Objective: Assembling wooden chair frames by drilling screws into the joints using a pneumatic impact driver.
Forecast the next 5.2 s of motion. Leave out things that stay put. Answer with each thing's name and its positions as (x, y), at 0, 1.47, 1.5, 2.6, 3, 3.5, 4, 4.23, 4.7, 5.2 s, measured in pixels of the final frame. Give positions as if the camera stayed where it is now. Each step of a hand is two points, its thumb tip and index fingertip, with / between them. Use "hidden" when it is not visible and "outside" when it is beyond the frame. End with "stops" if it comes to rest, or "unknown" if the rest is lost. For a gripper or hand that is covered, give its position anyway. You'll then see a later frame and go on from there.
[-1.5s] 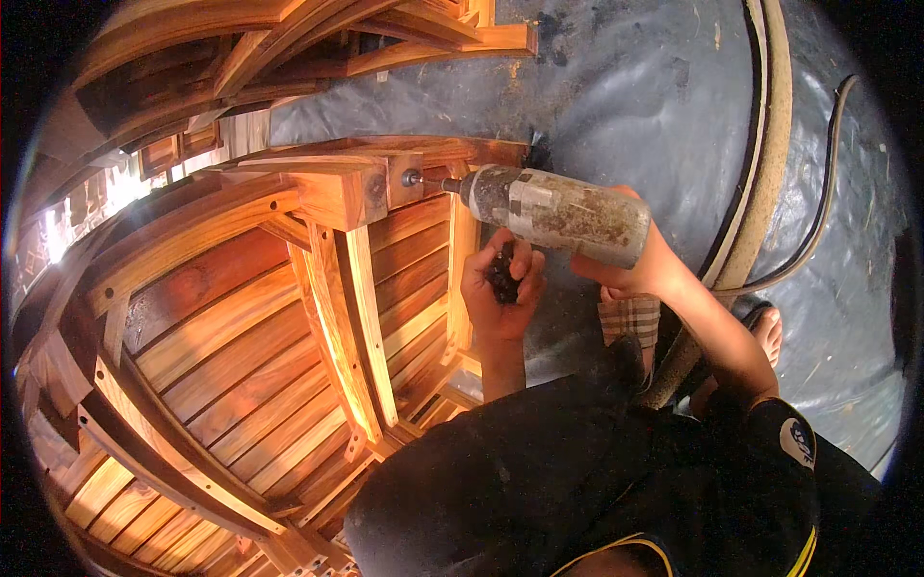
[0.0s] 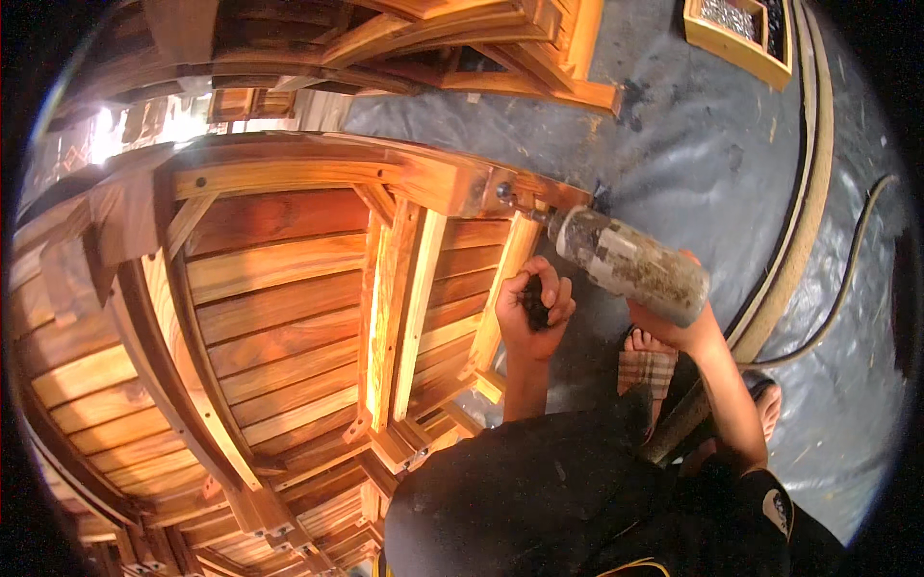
worn silver pneumatic impact driver: (630, 265) (636, 301) (638, 301) (653, 280) (660, 274) (655, 274) (656, 279) (642, 293) (637, 295) (635, 297)
handful of black plastic glides: (533, 301) (498, 296) (499, 297) (509, 292) (527, 284) (523, 281) (505, 282) (499, 287) (493, 296) (495, 298)
left hand: (521, 271)/(542, 263) (465, 238)/(502, 240) (466, 236)/(503, 240) (479, 222)/(528, 200) (503, 234)/(533, 230) (507, 233)/(527, 233) (484, 229)/(502, 227) (463, 234)/(492, 225) stops
right hand: (630, 309)/(624, 267) (642, 346)/(629, 293) (643, 345)/(629, 293) (645, 320)/(641, 291) (653, 307)/(650, 295) (648, 314)/(644, 292) (651, 319)/(645, 298) (645, 314)/(644, 309) (645, 328)/(646, 316) (636, 338)/(627, 295)

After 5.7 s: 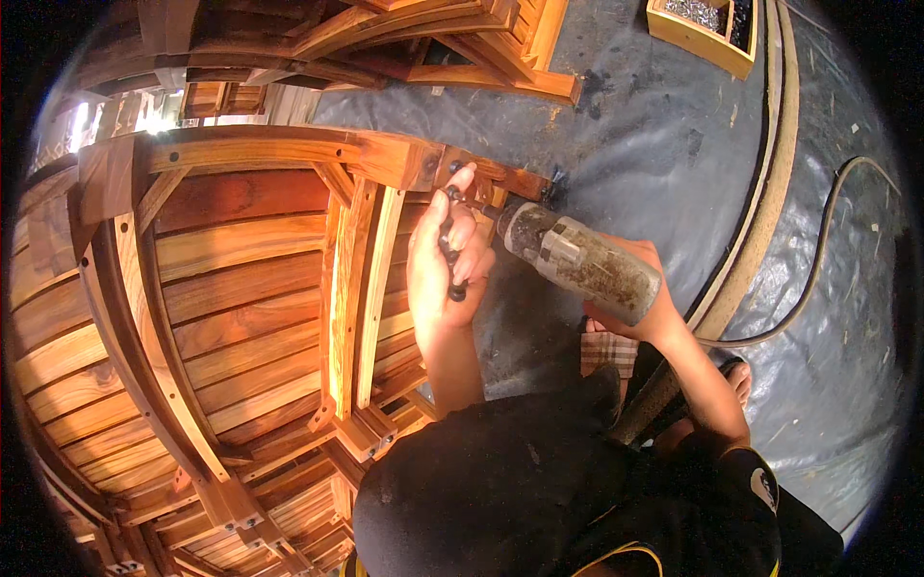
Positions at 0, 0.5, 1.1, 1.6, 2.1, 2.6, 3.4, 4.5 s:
worn silver pneumatic impact driver: (580, 261) (563, 243) (567, 241) (573, 239) (573, 237) (557, 234) (540, 231) (564, 235)
handful of black plastic glides: (450, 264) (435, 259) (434, 257) (435, 259) (488, 304) (522, 314) (512, 316) (510, 308)
round black plastic glide: (452, 192) (429, 174) (431, 175) (433, 174) (432, 173) (426, 171) stops
left hand: (433, 195)/(466, 176) (425, 192)/(447, 162) (428, 193)/(446, 163) (426, 197)/(449, 166) (495, 267)/(510, 256) (524, 289)/(538, 282) (511, 289)/(528, 282) (512, 277)/(529, 269)
right hand: (587, 303)/(575, 260) (562, 280)/(559, 239) (573, 279)/(564, 244) (576, 278)/(569, 257) (575, 284)/(568, 252) (560, 281)/(555, 244) (545, 278)/(541, 227) (565, 281)/(556, 240)

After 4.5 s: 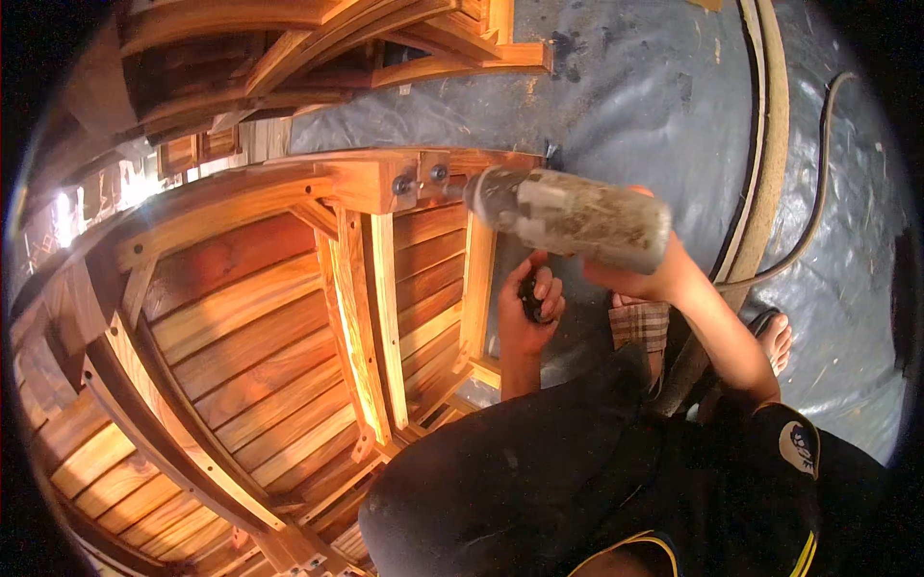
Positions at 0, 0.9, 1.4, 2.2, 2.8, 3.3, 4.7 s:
worn silver pneumatic impact driver: (570, 218) (676, 164) (670, 168) (665, 192) (652, 202) (626, 214) (719, 124)
handful of black plastic glides: (530, 299) (577, 230) (556, 247) (540, 263) (504, 266) (484, 269) (592, 149)
left hand: (525, 265)/(541, 254) (575, 195)/(589, 179) (549, 209)/(563, 202) (524, 215)/(540, 208) (465, 213)/(490, 213) (443, 205)/(477, 204) (546, 72)/(574, 57)
right hand: (581, 267)/(563, 224) (671, 222)/(652, 188) (667, 222)/(650, 198) (669, 248)/(649, 228) (665, 255)/(642, 238) (635, 260)/(618, 239) (711, 195)/(688, 149)

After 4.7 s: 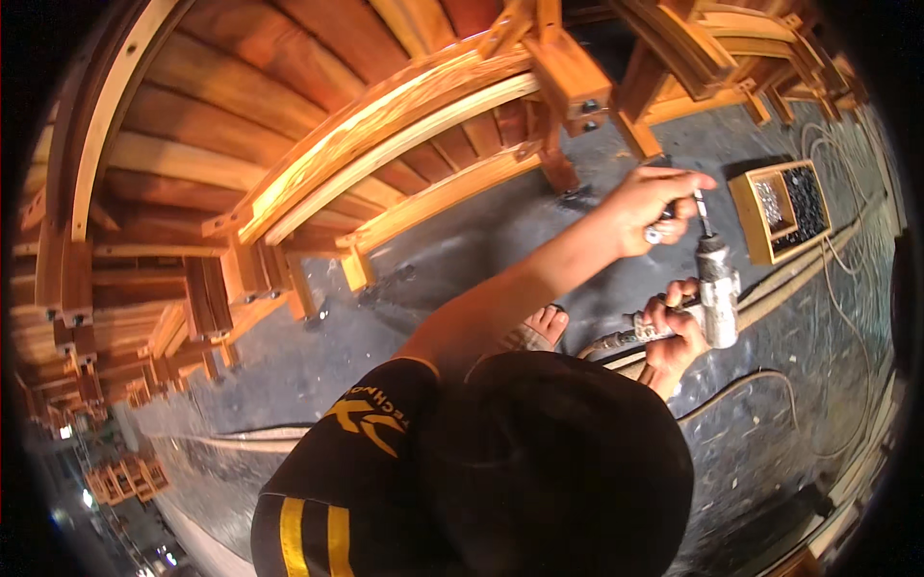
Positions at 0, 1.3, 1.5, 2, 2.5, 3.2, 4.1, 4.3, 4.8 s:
worn silver pneumatic impact driver: (716, 294) (727, 286) (729, 289) (726, 289) (698, 290) (634, 297) (627, 298) (621, 294) (609, 295)
handful of black plastic glides: (658, 226) hidden hidden (417, 277) (472, 241) (490, 194) (508, 204) (511, 204) (498, 211)
left hand: (698, 179)/(709, 191) (409, 262)/(401, 276) (412, 256)/(403, 273) (419, 262)/(422, 278) (479, 211)/(479, 233) (500, 149)/(502, 179) (526, 149)/(538, 175) (520, 145)/(536, 173) (503, 137)/(527, 169)
right hand: (673, 317)/(686, 285) (681, 313)/(694, 280) (684, 316)/(696, 283) (679, 319)/(690, 282) (652, 323)/(663, 282) (591, 327)/(602, 285) (591, 309)/(595, 292) (588, 316)/(592, 307) (589, 317)/(593, 301)

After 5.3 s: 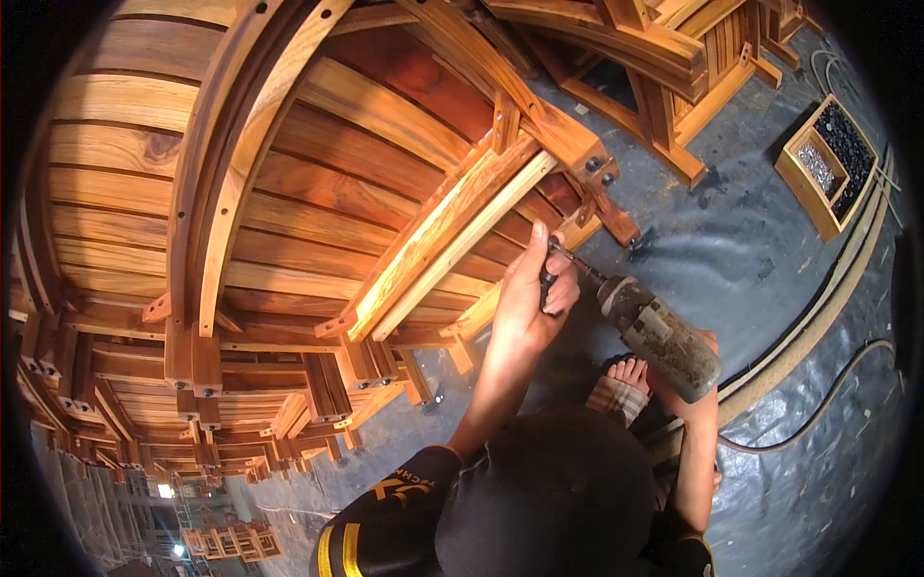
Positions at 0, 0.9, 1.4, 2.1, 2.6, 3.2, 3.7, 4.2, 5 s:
worn silver pneumatic impact driver: (660, 338) (676, 308) (670, 307) (655, 309) (682, 309) (731, 315) (724, 312) (714, 312) (712, 298)
handful of black plastic glides: (546, 286) (584, 297) (562, 280) (553, 272) (556, 229) (579, 196) (577, 196) (579, 190) (565, 199)
round black plastic glide: (552, 244) hidden hidden hidden hidden (577, 151) (587, 148) (583, 149) (575, 143)
left hand: (532, 225)/(559, 240) (576, 233)/(588, 252) (548, 222)/(569, 242) (526, 215)/(560, 235) (526, 172)/(565, 191) (534, 115)/(585, 148) (557, 113)/(600, 146) (551, 117)/(593, 152) (547, 118)/(583, 145)
right hand: (648, 365)/(654, 336) (663, 350)/(666, 328) (658, 351)/(655, 330) (647, 344)/(652, 322) (659, 346)/(659, 326) (690, 353)/(693, 335) (691, 350)/(698, 322) (682, 351)/(690, 315) (680, 347)/(688, 306)

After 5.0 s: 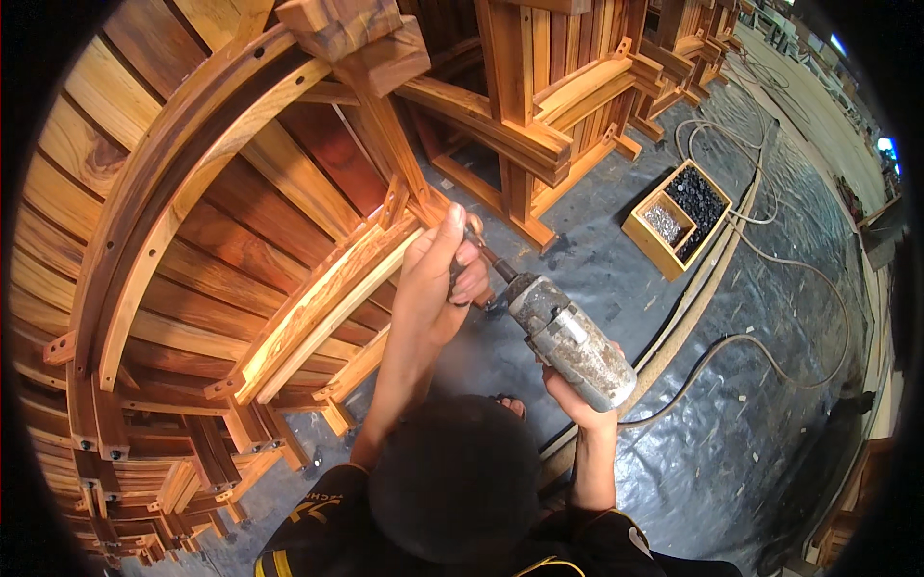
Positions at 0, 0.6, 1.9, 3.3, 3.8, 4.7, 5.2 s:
worn silver pneumatic impact driver: (570, 340) (612, 259) (627, 216) (617, 179) (601, 175) (597, 170) (618, 238)
handful of black plastic glides: (456, 274) (445, 191) (433, 175) (491, 386) (498, 387) (498, 389) (491, 384)
round black plastic glide: (468, 231) (472, 102) (464, 73) (424, 66) (416, 67) stops
left hand: (449, 210)/(473, 232) (425, 108)/(472, 92) (417, 90)/(460, 53) (512, 389)/(519, 381) (511, 377)/(530, 367) (508, 382)/(528, 375) (509, 374)/(519, 366)
right hand: (549, 380)/(551, 348) (562, 319)/(569, 281) (585, 280)/(575, 230) (590, 249)/(582, 212) (578, 246)/(577, 212) (577, 246)/(579, 205) (583, 293)/(582, 258)

